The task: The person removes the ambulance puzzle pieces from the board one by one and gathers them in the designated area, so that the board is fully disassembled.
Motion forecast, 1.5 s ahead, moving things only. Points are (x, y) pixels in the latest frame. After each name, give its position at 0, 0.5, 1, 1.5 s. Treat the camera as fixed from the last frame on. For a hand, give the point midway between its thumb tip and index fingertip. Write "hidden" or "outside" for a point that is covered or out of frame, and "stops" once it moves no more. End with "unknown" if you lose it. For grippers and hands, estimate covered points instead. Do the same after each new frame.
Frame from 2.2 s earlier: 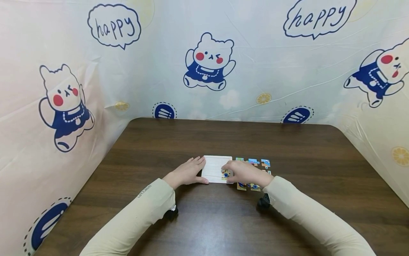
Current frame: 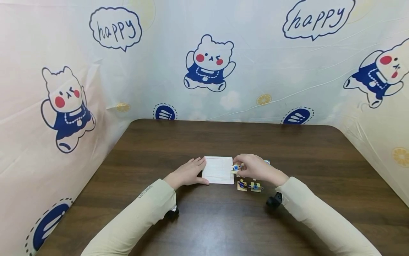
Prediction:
yellow puzzle piece with blue wheel: (236, 169) (250, 171) (263, 177) (269, 184)
right hand: (230, 169) (243, 172) (256, 179) (261, 185)

